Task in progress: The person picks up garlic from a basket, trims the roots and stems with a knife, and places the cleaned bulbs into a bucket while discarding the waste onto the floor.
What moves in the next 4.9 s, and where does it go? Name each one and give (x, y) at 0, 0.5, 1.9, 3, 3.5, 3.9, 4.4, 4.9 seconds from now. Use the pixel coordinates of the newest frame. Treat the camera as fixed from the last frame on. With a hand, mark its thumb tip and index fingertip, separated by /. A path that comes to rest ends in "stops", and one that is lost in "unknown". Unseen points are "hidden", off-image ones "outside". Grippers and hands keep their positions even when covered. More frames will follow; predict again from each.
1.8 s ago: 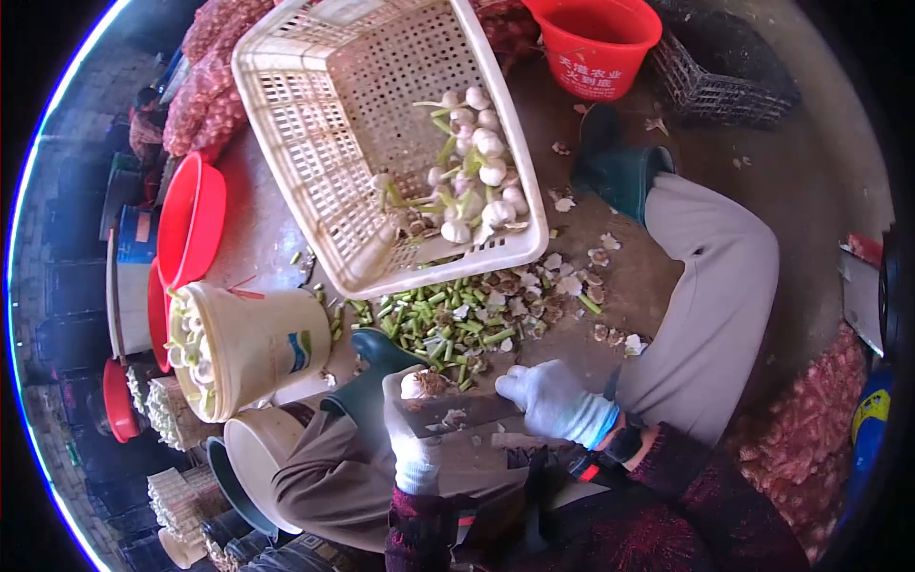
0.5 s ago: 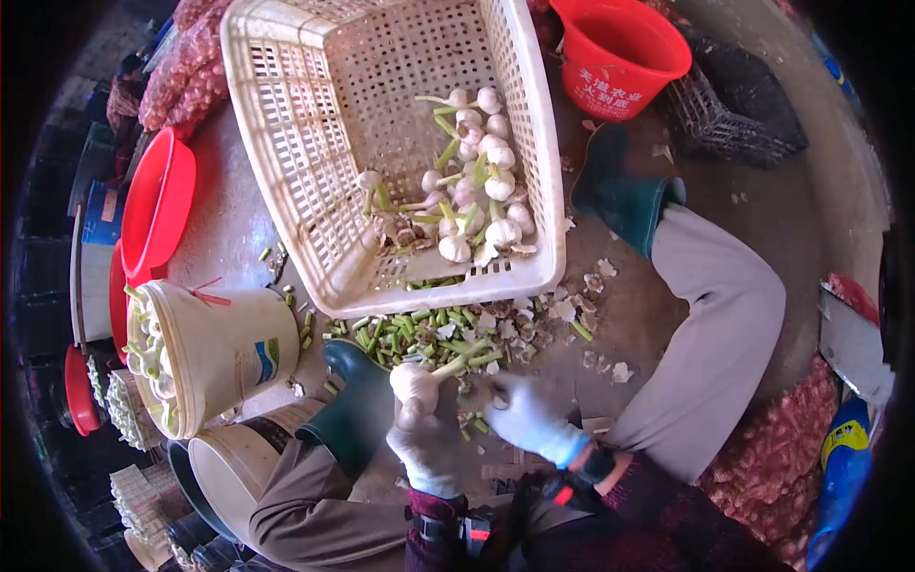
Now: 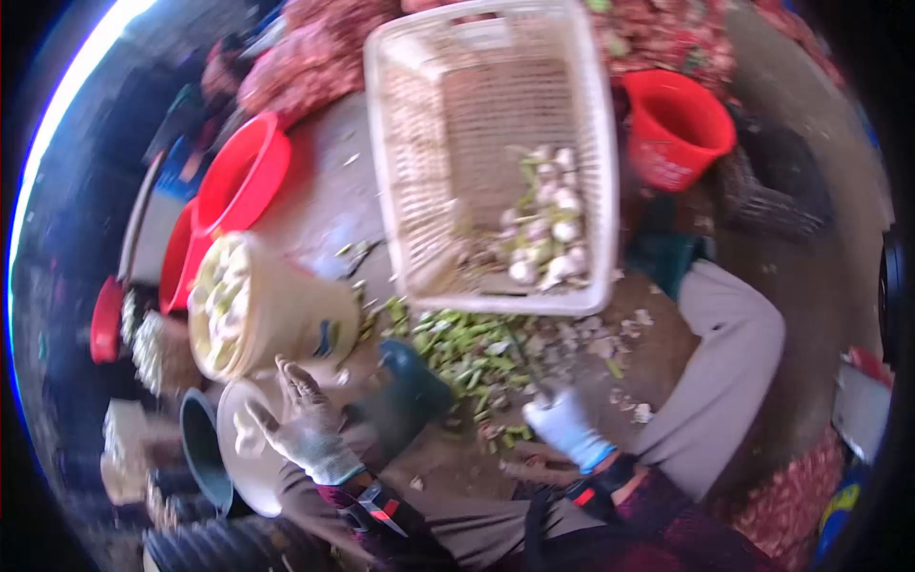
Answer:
cleaver knife: (526, 366) (589, 330) (490, 423) hidden (590, 333) (582, 322) (578, 323) (482, 433)
garlic bulb: (523, 272) (527, 263) (464, 388) (261, 424) hidden hidden hidden hidden
garlic bulb: (538, 252) (538, 252) (538, 252) (538, 252) (538, 252) (502, 236) (433, 209) (466, 396)
left hand: (262, 396)/(285, 357) (527, 275)/(516, 249) (479, 398)/(463, 385) (289, 446)/(285, 425) (535, 229)/(534, 215) (548, 234)/(547, 212) (427, 219)/(422, 205) (487, 424)/(460, 373)
right hand: (533, 403)/(535, 402) (569, 373)/(575, 381) (541, 417)/(539, 411) (539, 398)/(543, 396) (571, 369)/(577, 377) (564, 352)/(577, 361) (571, 366)/(574, 365) (534, 440)/(538, 425)

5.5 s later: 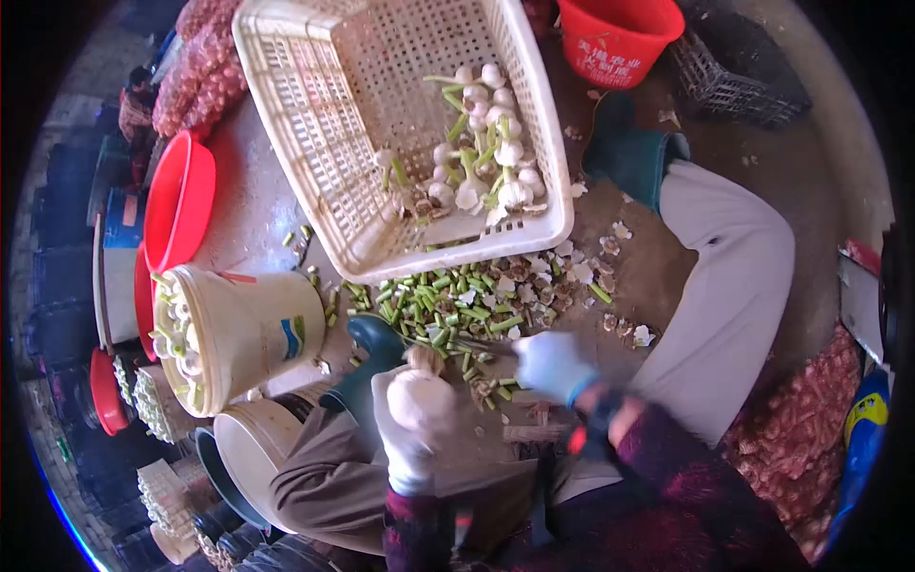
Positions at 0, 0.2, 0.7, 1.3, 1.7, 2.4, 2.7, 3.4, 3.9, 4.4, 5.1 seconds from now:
cleaver knife: (480, 346) (492, 344) (498, 316) (505, 284) (528, 275) (580, 255) (553, 258) (467, 379) (497, 315) (528, 285) (558, 255)
garlic bulb: (419, 398) (408, 382) (401, 342) (150, 388) hidden hidden hidden hidden hidden hidden hidden
garlic bulb: hidden hidden hidden hidden hidden (444, 158) (447, 210) (429, 355) (400, 351) (251, 464) hidden
left hand: (447, 420)/(414, 366) (452, 409)/(397, 353) (415, 366)/(408, 333) (163, 384)/(137, 389) (138, 336)/(134, 307) (475, 179)/(459, 153) (462, 247)/(459, 215) (434, 364)/(424, 354) (429, 361)/(402, 333) (251, 458)/(246, 427) (476, 181)/(481, 177)
right hand: (531, 361)/(524, 355) (530, 363)/(527, 351) (513, 376)/(516, 369) (523, 340)/(528, 330) (480, 360)/(487, 359) (556, 303)/(569, 312) (561, 295)/(568, 299) (531, 367)/(525, 362) (502, 362)/(517, 366) (515, 364)/(518, 358) (547, 299)/(567, 307)

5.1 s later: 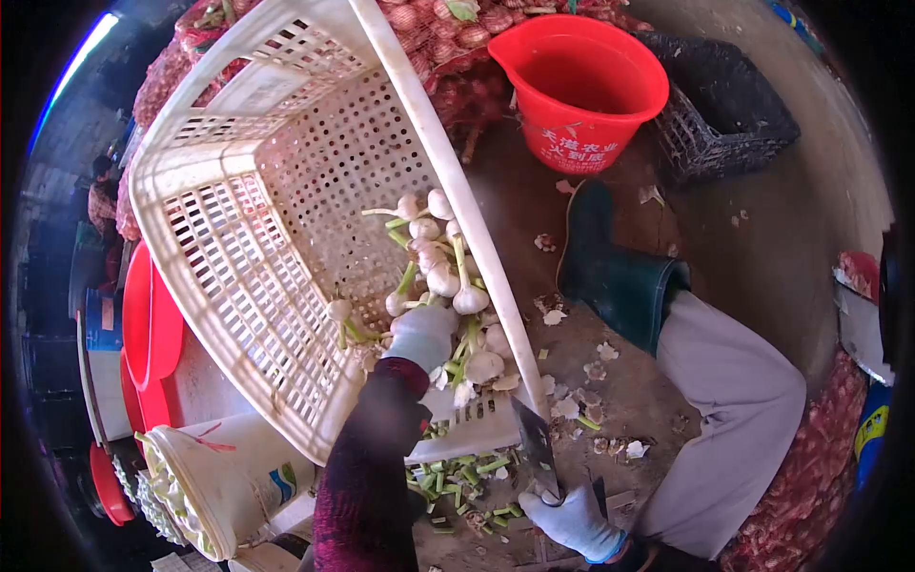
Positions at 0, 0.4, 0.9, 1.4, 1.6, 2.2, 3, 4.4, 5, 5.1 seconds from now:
cleaver knife: (535, 446) (521, 501) outside (466, 553) (484, 533) (494, 522) (494, 472) outside (482, 493) (489, 506)
garlic bulb: hidden (403, 471) outside (429, 557) outside (414, 562) hidden hidden hidden hidden
garlic bulb: (443, 280) (443, 280) (443, 280) (443, 280) (443, 280) (443, 280) (443, 280) outside outside outside
left hand: (439, 338)/(445, 327) (408, 501)/(396, 452) outside/(422, 560) (446, 568)/(433, 548) outside/(442, 564) outside/(410, 537) (328, 445)/(333, 416) outside outside/(411, 569) outside/(399, 563)
right hand: (525, 495)/(546, 504) (528, 525)/(533, 523) outside/(528, 564) (519, 535)/(513, 530) (531, 527)/(522, 520) (499, 560)/(515, 562) (511, 524)/(512, 520) outside (532, 508)/(529, 500) (529, 522)/(525, 512)

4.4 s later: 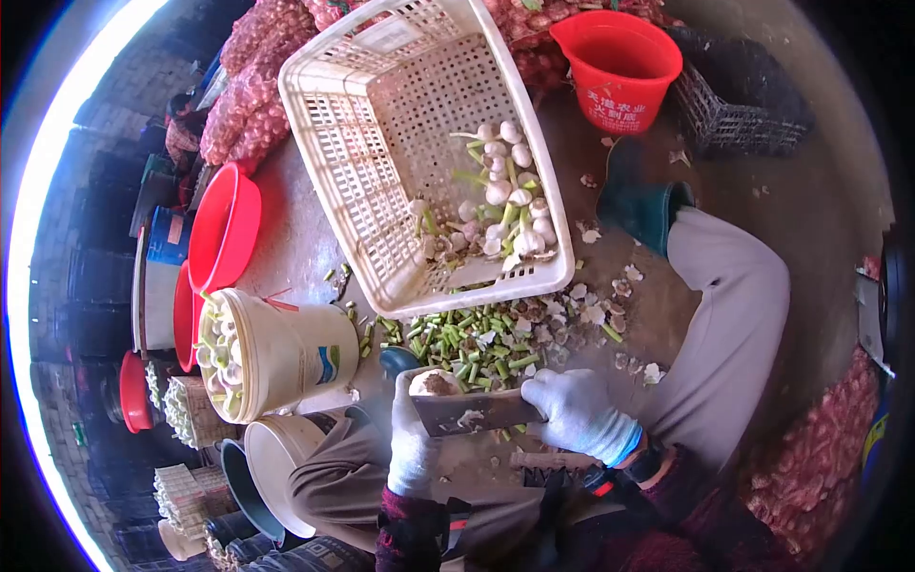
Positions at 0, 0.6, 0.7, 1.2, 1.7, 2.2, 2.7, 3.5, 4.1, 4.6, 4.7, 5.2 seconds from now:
cleaver knife: (475, 413) (512, 358) (517, 357) (521, 362) (526, 367) (544, 312) (546, 304) (483, 401) (513, 385) (520, 379) (523, 376) (527, 348)
garlic bulb: (435, 386) (434, 394) (429, 381) (428, 360) hidden hidden hidden hidden hidden hidden hidden hidden
garlic bulb: hidden hidden hidden hidden hidden hidden (462, 249) (454, 376) (446, 408) (440, 366) (447, 365) (320, 415)
left hand: (463, 403)/(436, 374) (460, 407)/(439, 378) (459, 394)/(431, 368) (437, 372)/(434, 343) (342, 275)/(346, 263) (476, 230)/(460, 212) (451, 264)/(462, 248) (435, 373)/(451, 373) (467, 418)/(448, 395) (455, 369)/(436, 354) (469, 372)/(449, 358) (331, 421)/(318, 411)
right hand: (536, 411)/(534, 401) (553, 379)/(551, 375) (549, 377)/(546, 372) (525, 397)/(528, 390) (515, 374)/(528, 379) (536, 341)/(552, 347) (551, 340)/(555, 342) (542, 400)/(537, 393) (554, 384)/(551, 377) (522, 389)/(524, 384) (515, 378)/(518, 372) (519, 391)/(521, 386)

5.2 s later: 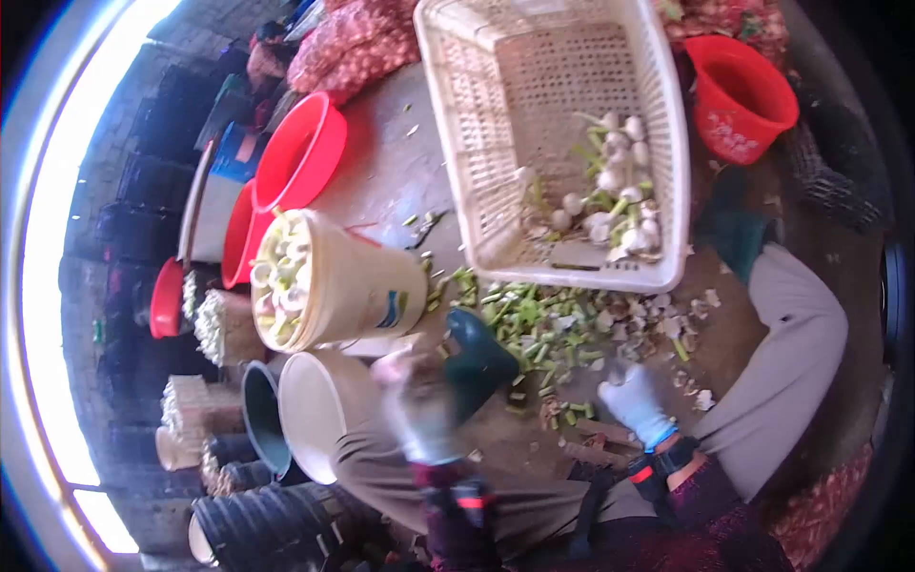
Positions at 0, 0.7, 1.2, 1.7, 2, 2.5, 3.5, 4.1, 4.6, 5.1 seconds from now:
cleaver knife: (622, 343) (629, 311) (667, 282) (623, 379) (564, 414) (583, 367) hidden hidden (653, 312) (614, 316)
garlic bulb: hidden hidden (572, 251) (572, 381) (559, 376) (536, 387) (358, 337) hidden hidden hidden
garlic bulb: (573, 203) (573, 203) (573, 203) (573, 203) (573, 203) (573, 203) (573, 203) (573, 203) (566, 200) (562, 258)
left hand: (411, 371)/(398, 358) (537, 195)/(537, 193) (539, 296)/(546, 276) (599, 409)/(568, 348) (579, 399)/(552, 350) (556, 401)/(534, 361) (378, 344)/(366, 334) (284, 258)/(286, 247) (570, 191)/(568, 202) (569, 282)/(559, 235)
right hand: (601, 383)/(602, 378) (623, 340)/(634, 348) (637, 320)/(635, 326) (632, 392)/(644, 387) (623, 420)/(625, 408) (621, 386)/(617, 381) (610, 386)/(612, 378) (602, 363)/(602, 362) (645, 338)/(653, 349) (635, 353)/(642, 353)

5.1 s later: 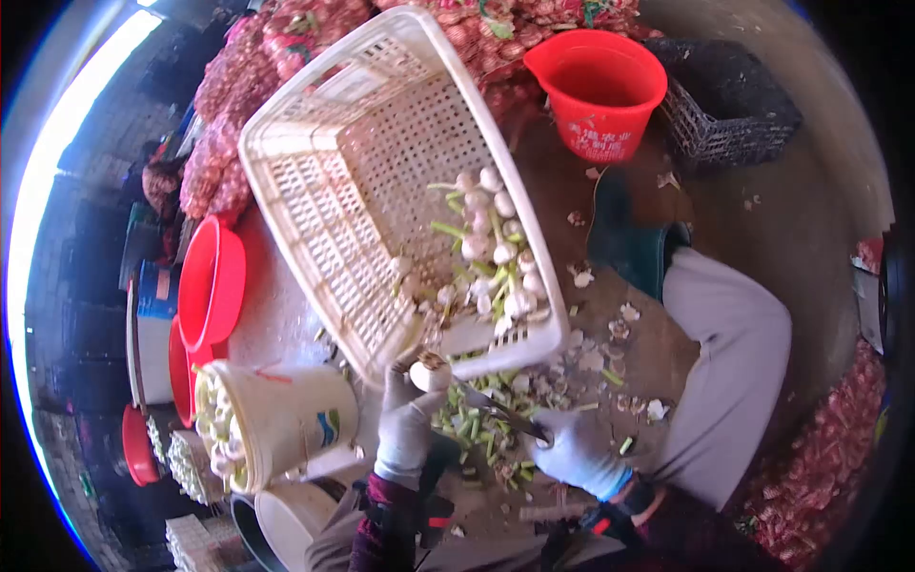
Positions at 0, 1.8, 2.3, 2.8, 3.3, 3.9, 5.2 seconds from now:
cleaver knife: (499, 410) hidden (530, 379) (551, 362) (480, 488) (479, 490) hidden
garlic bulb: (410, 286) hidden hidden (409, 303) (419, 486) (437, 478) hidden
left hand: (439, 398)/(419, 351) (265, 526)/(265, 496) (416, 283)/(416, 281) (424, 313)/(421, 305) (439, 503)/(425, 464) (444, 484)/(434, 464) (256, 530)/(262, 499)
right hand: (531, 438)/(540, 434) (525, 452)/(532, 445) (532, 405)/(543, 409) (548, 420)/(557, 420) (519, 495)/(522, 488) (531, 477)/(528, 473) (526, 450)/(532, 442)

